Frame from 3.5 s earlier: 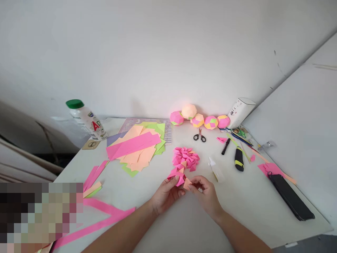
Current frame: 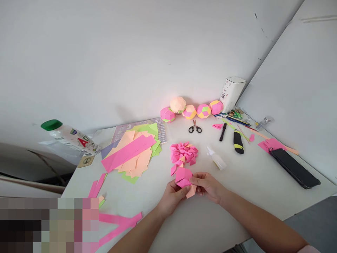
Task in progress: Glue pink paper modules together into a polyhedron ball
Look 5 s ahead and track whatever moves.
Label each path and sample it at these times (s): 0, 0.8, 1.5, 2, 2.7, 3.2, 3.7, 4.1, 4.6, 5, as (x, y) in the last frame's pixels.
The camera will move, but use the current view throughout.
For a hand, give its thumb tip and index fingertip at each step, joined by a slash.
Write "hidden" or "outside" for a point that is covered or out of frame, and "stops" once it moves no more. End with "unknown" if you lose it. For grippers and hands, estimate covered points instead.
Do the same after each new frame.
partly built pink paper ball: (184, 179) (185, 175) (186, 174) (185, 174) (186, 175) (186, 176) (185, 176) (181, 174) (178, 173) (177, 175)
folded peach paper module: (191, 191) (190, 192) (189, 192) (188, 194) (189, 193) (189, 194) (191, 195) (187, 191) (185, 184) (185, 183)
small clear glue bottle: (217, 160) (217, 160) (217, 160) (217, 160) (217, 160) (217, 160) (217, 160) (217, 160) (217, 152) (211, 162)
left hand: (191, 185)/(195, 185) (190, 184)/(192, 187) (188, 182)/(193, 179) (189, 182)/(194, 176) (190, 182)/(195, 180) (191, 184)/(194, 180) (193, 186)/(197, 182) (189, 184)/(184, 193) (185, 180)/(185, 179) (185, 180)/(187, 179)
right hand: (190, 179)/(194, 185) (190, 180)/(194, 185) (190, 180)/(194, 185) (190, 178)/(195, 186) (189, 179)/(195, 186) (189, 179)/(195, 187) (190, 178)/(194, 186) (202, 164)/(201, 169) (214, 157)/(217, 149) (209, 165)/(211, 157)

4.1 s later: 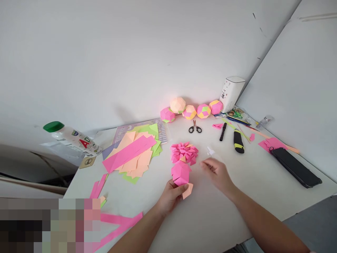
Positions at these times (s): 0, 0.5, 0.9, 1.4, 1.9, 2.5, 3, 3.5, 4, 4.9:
folded peach paper module: (187, 191) (185, 183) (185, 183) (184, 185) (184, 187) stops
small clear glue bottle: (215, 155) (216, 152) (209, 163) (204, 171) (205, 173) (205, 175) (204, 174) (202, 169) stops
left hand: (189, 184)/(184, 192) (185, 180)/(185, 178) (185, 179)/(187, 178) (185, 177)/(184, 185) (186, 181)/(186, 186) (186, 181)/(186, 187) (186, 181)/(186, 186) (185, 182)/(184, 189) stops
right hand: (202, 163)/(201, 169) (214, 156)/(217, 149) (209, 164)/(210, 157) (204, 172)/(203, 165) (203, 174)/(205, 167) (204, 175)/(206, 169) (204, 174)/(206, 169) (205, 168)/(205, 162) (205, 170)/(204, 163) (207, 172)/(203, 164)

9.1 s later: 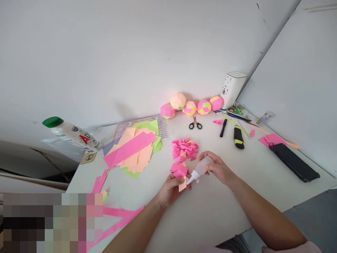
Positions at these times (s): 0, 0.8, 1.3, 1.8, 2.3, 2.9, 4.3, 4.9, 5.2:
partly built pink paper ball: (179, 171) (180, 171) (176, 170) (163, 164) (168, 164) (169, 164) (171, 165) stops
folded peach paper module: (183, 184) (183, 185) (183, 181) (170, 170) (176, 172) (177, 172) (178, 175) stops
small clear glue bottle: (201, 168) (201, 169) (211, 150) (217, 143) stops
left hand: (186, 179)/(188, 185) (187, 181)/(189, 185) (184, 177)/(184, 184) (170, 166)/(171, 174) (175, 167)/(177, 174) (176, 167)/(181, 169) (179, 170)/(183, 172) stops
right hand: (206, 167)/(201, 160) (206, 168)/(200, 161) (215, 149)/(214, 150) (212, 147)/(217, 139) (186, 171)/(184, 169) (188, 171)/(188, 170) stops

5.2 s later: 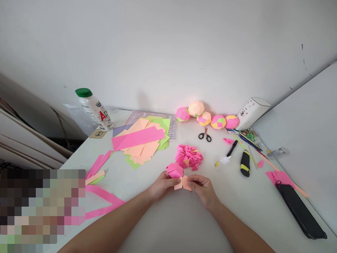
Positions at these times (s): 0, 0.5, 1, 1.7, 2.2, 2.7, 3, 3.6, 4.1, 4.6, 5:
partly built pink paper ball: (175, 171) (176, 172) (177, 175) (148, 149) (169, 164) (182, 174) (188, 180) stops
folded peach paper module: (179, 185) (178, 186) (180, 188) (154, 154) (170, 182) (185, 185) (189, 195) (186, 195) (186, 196) stops
folded peach paper module: (186, 183) (185, 184) (187, 187) (158, 156) (174, 181) hidden hidden hidden hidden hidden hidden
small clear glue bottle: (223, 160) (223, 160) (223, 160) (223, 160) (223, 160) (223, 160) (220, 163) (216, 186) (213, 191) (215, 195) (215, 197)
left hand: (182, 180)/(184, 182) (182, 180)/(183, 183) (184, 183)/(186, 186) (153, 152)/(155, 151) (171, 178)/(175, 181) (186, 180)/(186, 183) (189, 192)/(192, 192) (189, 192)/(189, 195) stops
right hand: (188, 182)/(187, 182) (187, 184)/(186, 184) (187, 185)/(187, 184) (187, 184)/(182, 183) (167, 179)/(164, 173) (232, 168)/(235, 162) (215, 168)/(221, 158) (216, 189)/(214, 180) (213, 195)/(213, 186) (215, 199)/(214, 191) (215, 201)/(215, 193)

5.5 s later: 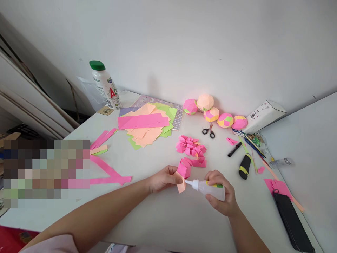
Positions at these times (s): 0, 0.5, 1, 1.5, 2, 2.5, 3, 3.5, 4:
right hand: (209, 194)/(209, 186) (208, 195)/(209, 187) (212, 198)/(212, 189) (217, 190)/(216, 181) (209, 192)/(209, 185) (209, 188)/(209, 180) (209, 185)/(209, 179) stops

